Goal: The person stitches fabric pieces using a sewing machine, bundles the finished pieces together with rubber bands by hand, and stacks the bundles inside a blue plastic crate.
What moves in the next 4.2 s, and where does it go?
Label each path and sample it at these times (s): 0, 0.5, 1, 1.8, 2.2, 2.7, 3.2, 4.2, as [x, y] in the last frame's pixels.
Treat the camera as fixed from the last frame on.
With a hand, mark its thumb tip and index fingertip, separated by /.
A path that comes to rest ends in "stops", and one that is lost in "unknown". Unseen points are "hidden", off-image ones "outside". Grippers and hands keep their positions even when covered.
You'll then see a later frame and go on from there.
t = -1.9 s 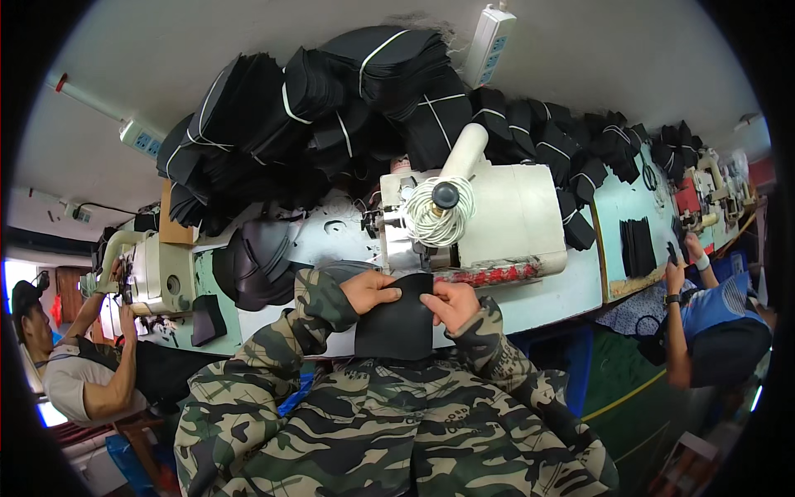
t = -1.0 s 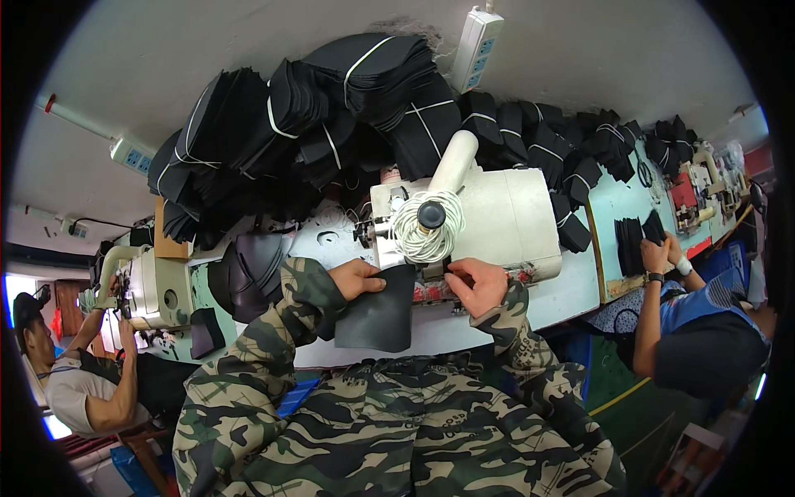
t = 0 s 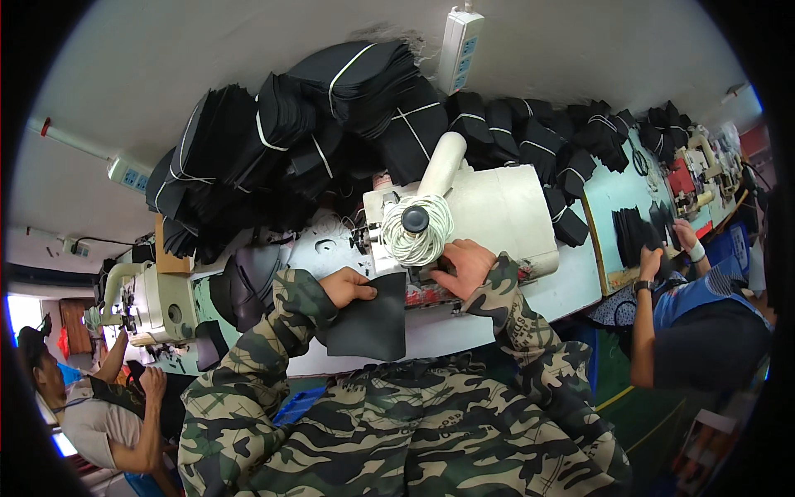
black fabric piece: [371, 321] [413, 305] [502, 212] [498, 220] [498, 220] [498, 220] [498, 220] hidden
black fabric piece: hidden hidden [341, 321] [378, 340] [373, 325] [410, 308] [497, 224] [506, 227]
black fabric piece: hidden hidden hidden hidden hidden hidden [340, 326] [381, 334]
left hand: [375, 293]/[375, 302] [397, 275]/[404, 274] [336, 305]/[334, 294] [377, 315]/[382, 317] [382, 295]/[380, 303] [399, 276]/[406, 265] [340, 306]/[333, 290] [385, 317]/[376, 311]
right hand: [438, 274]/[445, 259] [430, 280]/[438, 265] [509, 252]/[510, 237] [415, 311]/[414, 314] [427, 293]/[430, 290] [427, 281]/[438, 267] [526, 249]/[524, 235] [407, 316]/[408, 319]

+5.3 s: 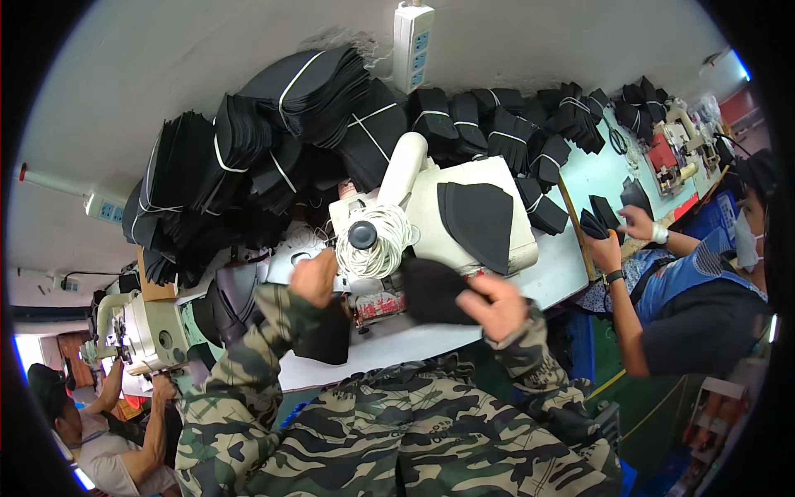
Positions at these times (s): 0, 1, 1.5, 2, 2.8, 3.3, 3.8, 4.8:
black fabric piece: [437, 293] [479, 222] [479, 222] hidden hidden hidden hidden hidden
black fabric piece: [323, 335] [349, 331] [390, 315] [479, 221] [492, 217] [492, 217] [492, 217] hidden
black fabric piece: hidden hidden [326, 345] [326, 345] [318, 334] [361, 348] [359, 329] [492, 216]
left hand: [345, 273]/[340, 265] [355, 302]/[354, 308] [376, 284]/[381, 265] [328, 332]/[317, 318] [316, 313]/[317, 308] [363, 313]/[365, 319] [369, 290]/[372, 293] [334, 334]/[325, 313]
right hand: [465, 299]/[465, 289] [407, 293]/[411, 282] [406, 286]/[416, 273] [503, 250]/[504, 235] [406, 327]/[409, 304] [386, 316]/[392, 327] [415, 287]/[419, 271] [436, 296]/[441, 278]

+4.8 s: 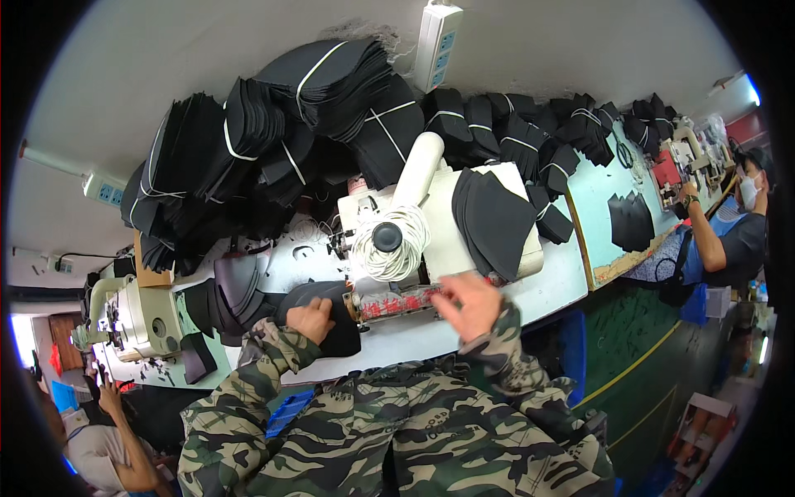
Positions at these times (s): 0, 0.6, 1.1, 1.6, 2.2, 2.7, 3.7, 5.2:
black fabric piece: [327, 322] [327, 322] [327, 322] [327, 322] [327, 322] [356, 342] [411, 314] [497, 224]
black fabric piece: hidden hidden hidden hidden hidden hidden [332, 350] [389, 319]
left hand: [333, 331]/[324, 309] [331, 332]/[330, 314] [382, 216]/[367, 203] [381, 218]/[368, 207] [329, 335]/[321, 317] [363, 308]/[362, 312] [380, 279]/[385, 277] [385, 284]/[391, 277]
right hand: [439, 298]/[445, 280] [413, 338]/[412, 322] [384, 298]/[373, 273] [384, 298]/[375, 273] [406, 343]/[407, 319] [392, 314]/[398, 308] [430, 306]/[437, 293] [415, 281]/[419, 261]

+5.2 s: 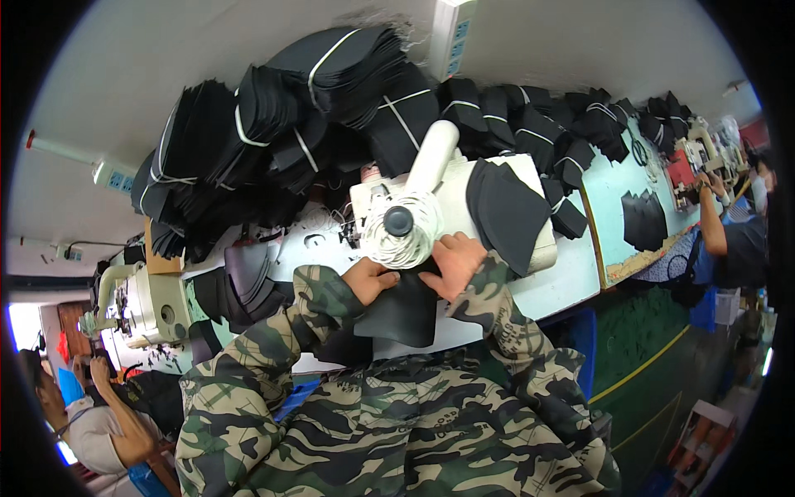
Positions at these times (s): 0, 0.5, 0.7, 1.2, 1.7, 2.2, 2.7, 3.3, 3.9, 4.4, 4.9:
black fabric piece: [400, 309] [455, 288] [514, 215] [516, 218] [516, 218] [516, 218] hidden hidden hidden hidden hidden
black fabric piece: [345, 349] [345, 349] [345, 349] [368, 330] [369, 314] [420, 304] [520, 218] [520, 218] [520, 218] hidden hidden
black fabric piece: hidden hidden hidden hidden hidden [346, 339] [346, 339] [359, 323] [406, 308] [515, 229] [518, 220]
left hand: [397, 274]/[403, 268] [358, 257]/[357, 260] [343, 338]/[335, 317] [372, 301]/[369, 301] [380, 279]/[382, 283] [392, 273]/[395, 273] [338, 329]/[333, 314] [372, 295]/[366, 300] [397, 276]/[404, 257] [350, 282]/[343, 275] [357, 336]/[355, 331]
right hand: [428, 271]/[433, 252] [486, 290]/[489, 276] [512, 255]/[512, 238] [400, 317]/[403, 314] [439, 278]/[440, 258] [444, 299]/[450, 286] [471, 282]/[476, 267] [415, 296]/[418, 287] [427, 275]/[434, 258] [521, 267]/[521, 252] [403, 338]/[405, 322]

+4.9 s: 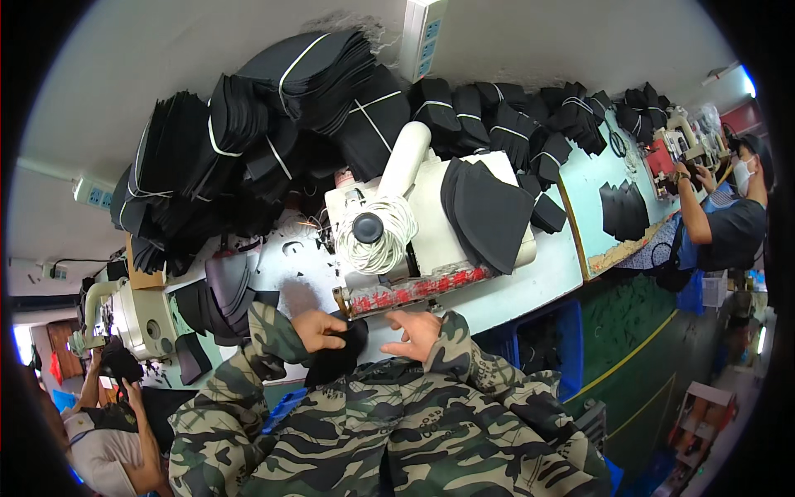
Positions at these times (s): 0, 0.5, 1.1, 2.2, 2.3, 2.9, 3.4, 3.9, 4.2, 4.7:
black fabric piece: [337, 352] [346, 331] [387, 312] [496, 217] [496, 217] [496, 217] [496, 217] hidden hidden hidden
black fabric piece: hidden hidden [334, 354] [342, 355] [356, 342] [380, 313] [439, 291] [498, 216] stops
black fabric piece: hidden hidden hidden hidden hidden [327, 349] [327, 349] [339, 347] [357, 341] [354, 319]
left hand: [341, 341]/[339, 335] [350, 300]/[351, 308] [379, 280]/[385, 269] [343, 345]/[345, 338] [354, 328]/[353, 321] [378, 280]/[386, 268] [338, 263]/[335, 263] [326, 341]/[320, 335] [354, 319]/[353, 317] [363, 288]/[370, 285]
right hand: [387, 341]/[389, 324] [383, 313]/[384, 317] [410, 276]/[417, 259] [389, 339]/[392, 327] [385, 327]/[391, 328] [409, 278]/[416, 259] [472, 287]/[473, 272] [383, 326]/[387, 312] [379, 323]/[388, 322] [414, 278]/[420, 264]

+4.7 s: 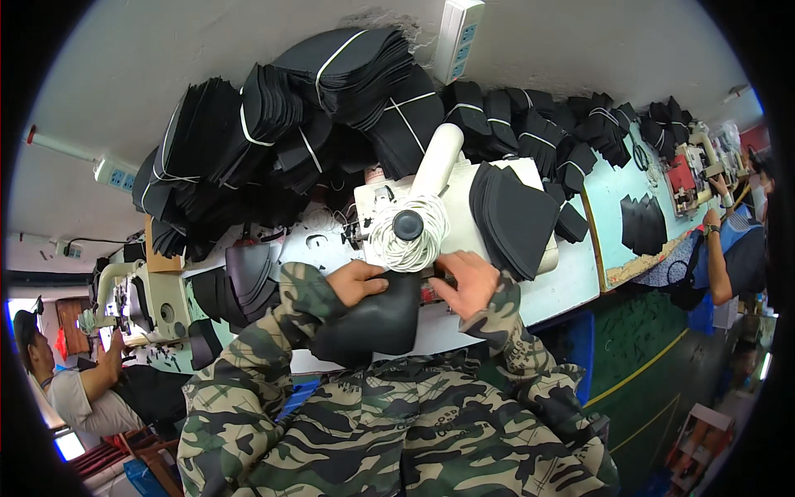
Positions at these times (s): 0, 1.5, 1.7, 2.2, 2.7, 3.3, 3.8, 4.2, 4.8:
black fabric piece: [375, 316] [522, 223] [522, 223] [522, 223] [522, 223] hidden hidden hidden hidden
black fabric piece: hidden [368, 336] [372, 336] [388, 317] [429, 303] [522, 225] stops
black fabric piece: hidden hidden hidden [341, 344] [341, 344] [353, 341] [366, 324] [387, 314] [459, 298]
left hand: [383, 286]/[390, 284] [366, 315]/[375, 318] [373, 309]/[379, 313] [396, 282]/[400, 278] [387, 273]/[389, 277] [342, 335]/[337, 320] [369, 295]/[368, 302] [386, 287]/[390, 282] [370, 263]/[371, 267]
right hand: [435, 278]/[442, 265] [405, 312]/[406, 312] [399, 314]/[400, 318] [434, 282]/[440, 267] [452, 307]/[458, 298] [418, 319]/[424, 303] [410, 306]/[413, 303] [434, 278]/[437, 261] [485, 304]/[489, 292]

